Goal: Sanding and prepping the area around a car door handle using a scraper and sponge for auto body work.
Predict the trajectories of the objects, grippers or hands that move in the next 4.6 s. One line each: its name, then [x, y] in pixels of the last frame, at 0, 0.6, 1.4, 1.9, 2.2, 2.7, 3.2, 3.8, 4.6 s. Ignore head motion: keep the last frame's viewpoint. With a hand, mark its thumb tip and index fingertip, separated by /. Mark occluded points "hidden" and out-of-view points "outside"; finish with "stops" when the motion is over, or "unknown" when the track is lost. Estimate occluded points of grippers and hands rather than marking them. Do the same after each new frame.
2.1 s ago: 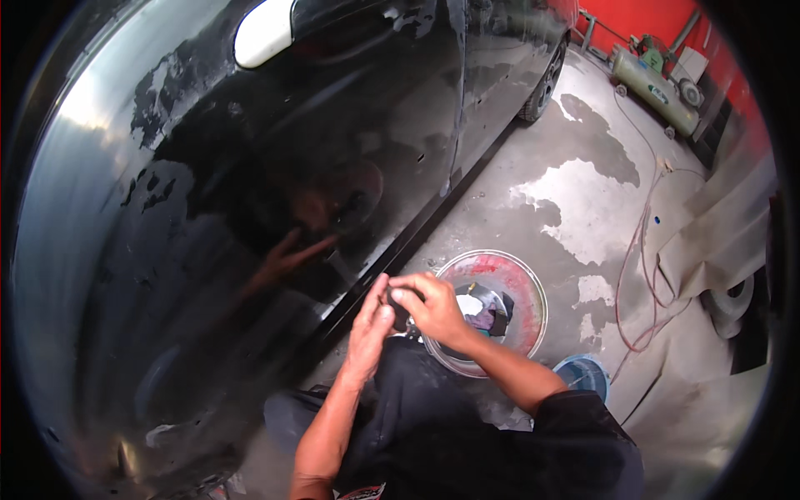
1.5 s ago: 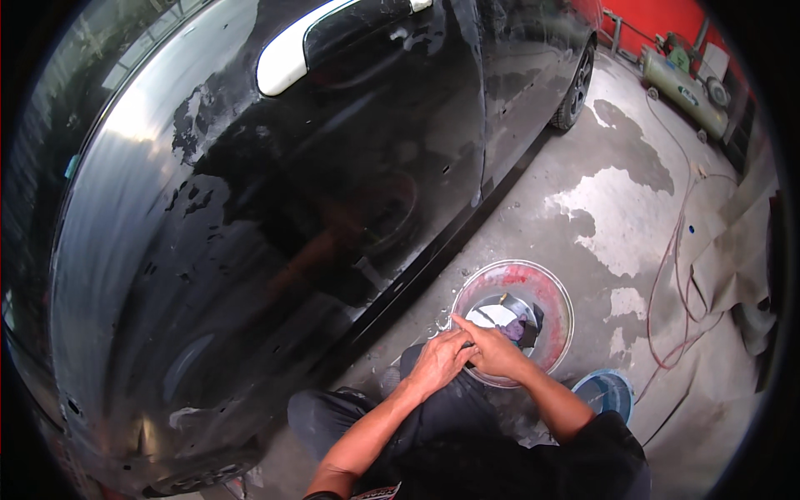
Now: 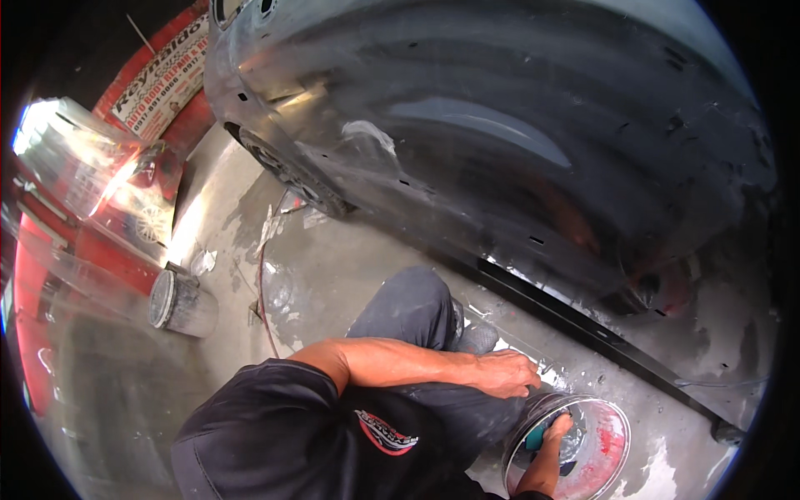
dark sandpaper pad with yellow edge: hidden hidden [561, 424] [610, 450] hidden hidden hidden hidden hidden
left hand: [524, 396]/[536, 387] [524, 396]/[543, 383] [500, 407]/[527, 400] [664, 391]/[694, 391] unknown
right hand: [564, 411]/[563, 406] [564, 413]/[558, 414] [556, 408]/[557, 407] [634, 442]/[627, 436] unknown

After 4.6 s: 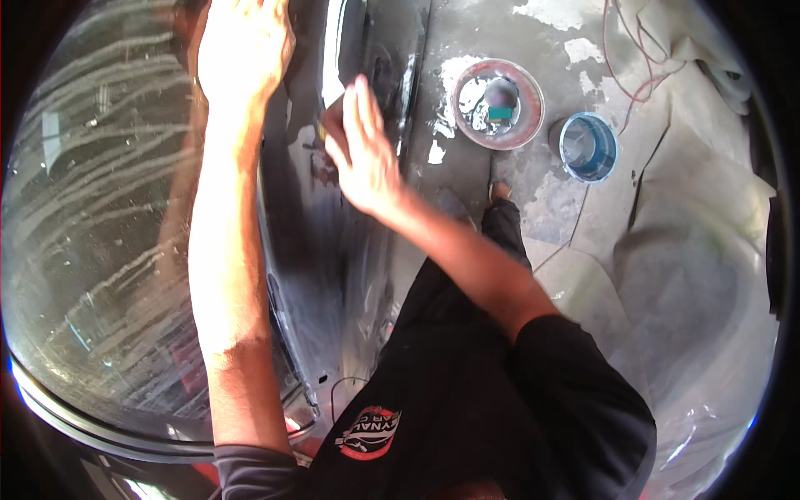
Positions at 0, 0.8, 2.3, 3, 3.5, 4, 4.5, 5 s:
dark sandpaper pad with yellow edge: [335, 122] [435, 49] [393, 102] [378, 108] [381, 117] [377, 120] [370, 109] [374, 64]
left hand: outside [383, 47]/[378, 32] [307, 143]/[301, 114] [304, 138]/[300, 106] [306, 134]/[300, 105] [306, 132]/[297, 106] [307, 131]/[297, 108] [300, 136]/[290, 111]
right hand: [323, 133]/[351, 80] [452, 61]/[453, 49] [382, 103]/[385, 90] [365, 111]/[369, 100] [355, 109]/[366, 105] [355, 112]/[365, 110] [349, 100]/[358, 100] [347, 60]/[352, 53]

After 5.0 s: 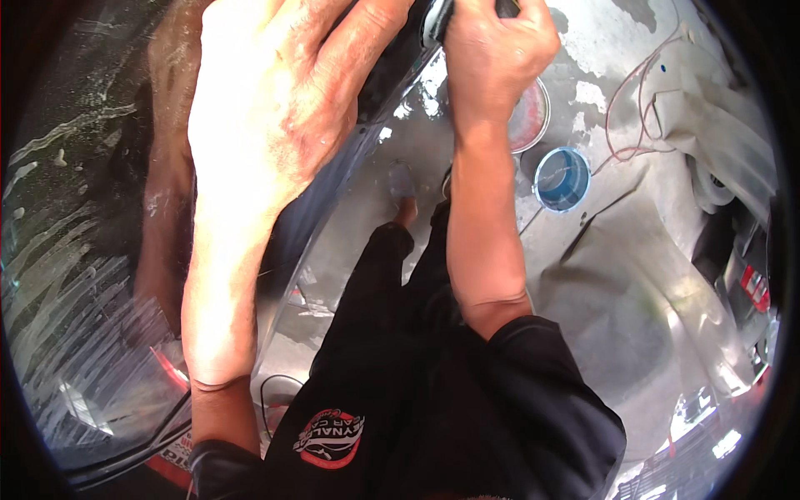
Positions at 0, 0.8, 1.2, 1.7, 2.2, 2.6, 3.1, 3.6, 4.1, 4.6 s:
dark sandpaper pad with yellow edge: [504, 7] [451, 63] [459, 66] [445, 49] [461, 74] [431, 56] [433, 52] [457, 23] outside outside
left hand: [381, 26]/outside [397, 16]/outside [414, 21]/outside [388, 6]/outside [334, 10]/outside [333, 3]/outside [327, 5]/outside [314, 2]/outside outside outside
right hand: outside [429, 48]/[444, 42] [438, 38]/[458, 44] [424, 37]/[443, 33] [440, 63]/[451, 60] [434, 37]/[428, 40] [439, 38]/[437, 40] [474, 13]/[464, 15] outside outside

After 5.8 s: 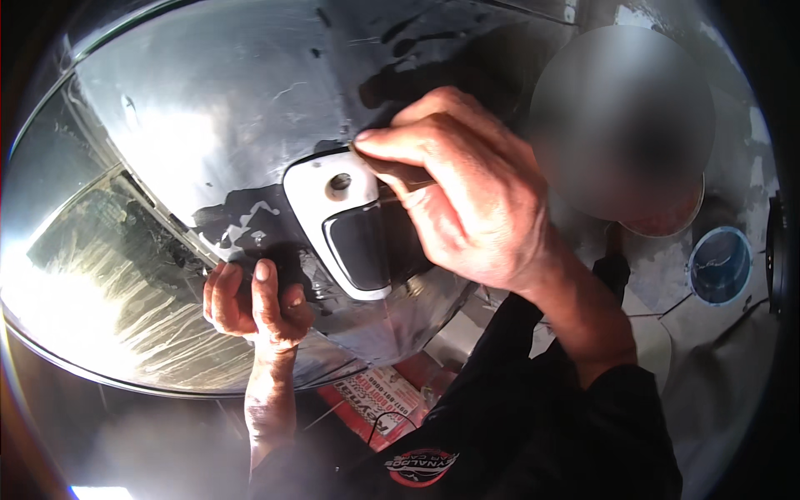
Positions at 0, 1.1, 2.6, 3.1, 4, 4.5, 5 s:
dark sandpaper pad with yellow edge: [390, 170] [303, 202] [407, 212] [393, 189] [348, 163] [331, 170] [327, 204]
left hand: [299, 288]/[255, 256] [312, 285]/[277, 249] [293, 284]/[244, 250] [286, 284]/[234, 252] [284, 287]/[229, 252] [282, 290]/[229, 257] [286, 286]/[235, 254]
right hand: [392, 161]/[382, 137] [334, 161]/[290, 154] [388, 186]/[392, 173] [373, 198]/[384, 173] [362, 195]/[387, 184] [352, 197]/[375, 181] [354, 212]/[374, 195]

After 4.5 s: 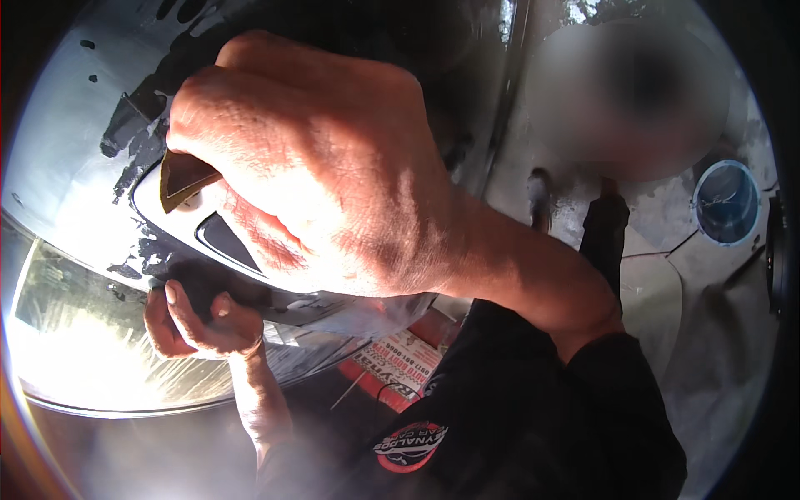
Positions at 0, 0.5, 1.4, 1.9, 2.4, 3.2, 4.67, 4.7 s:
dark sandpaper pad with yellow edge: [185, 179] [193, 218] [263, 130] [249, 142] [262, 182] [283, 132] [236, 141] [235, 145]
left hand: [218, 304]/[162, 283] [222, 298]/[167, 278] [221, 297]/[168, 275] [229, 288]/[178, 267] [238, 262]/[197, 252] [237, 259]/[198, 250] [227, 269]/[188, 248] [227, 268]/[188, 248]
right hand: [227, 198]/[232, 174] [229, 215]/[241, 190] [262, 161]/[254, 147] [231, 167]/[246, 140] [265, 189]/[237, 167] [271, 149]/[290, 146] [239, 178]/[239, 168] [230, 173]/[245, 166]

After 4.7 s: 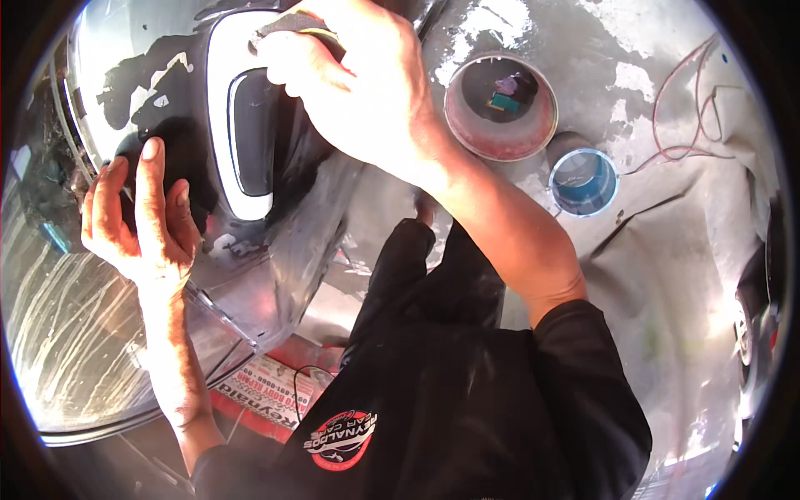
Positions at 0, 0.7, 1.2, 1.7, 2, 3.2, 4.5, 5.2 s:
dark sandpaper pad with yellow edge: [302, 30] [302, 32] [302, 28] [336, 87] [329, 16] [299, 128] [290, 134] [305, 105]
left hand: [178, 175]/[152, 139] [185, 174]/[165, 138] [181, 170]/[161, 134] [187, 175]/[167, 136] [191, 169]/[171, 128] [181, 166]/[165, 129] [179, 179]/[146, 154] [163, 195]/[134, 173]
right hand: [281, 48]/[299, 46] [289, 31]/[293, 26] [293, 36]/[309, 36] [329, 62]/[347, 67] [305, 24]/[325, 23] [274, 133]/[291, 125] [262, 122]/[288, 120] [278, 85]/[291, 58]

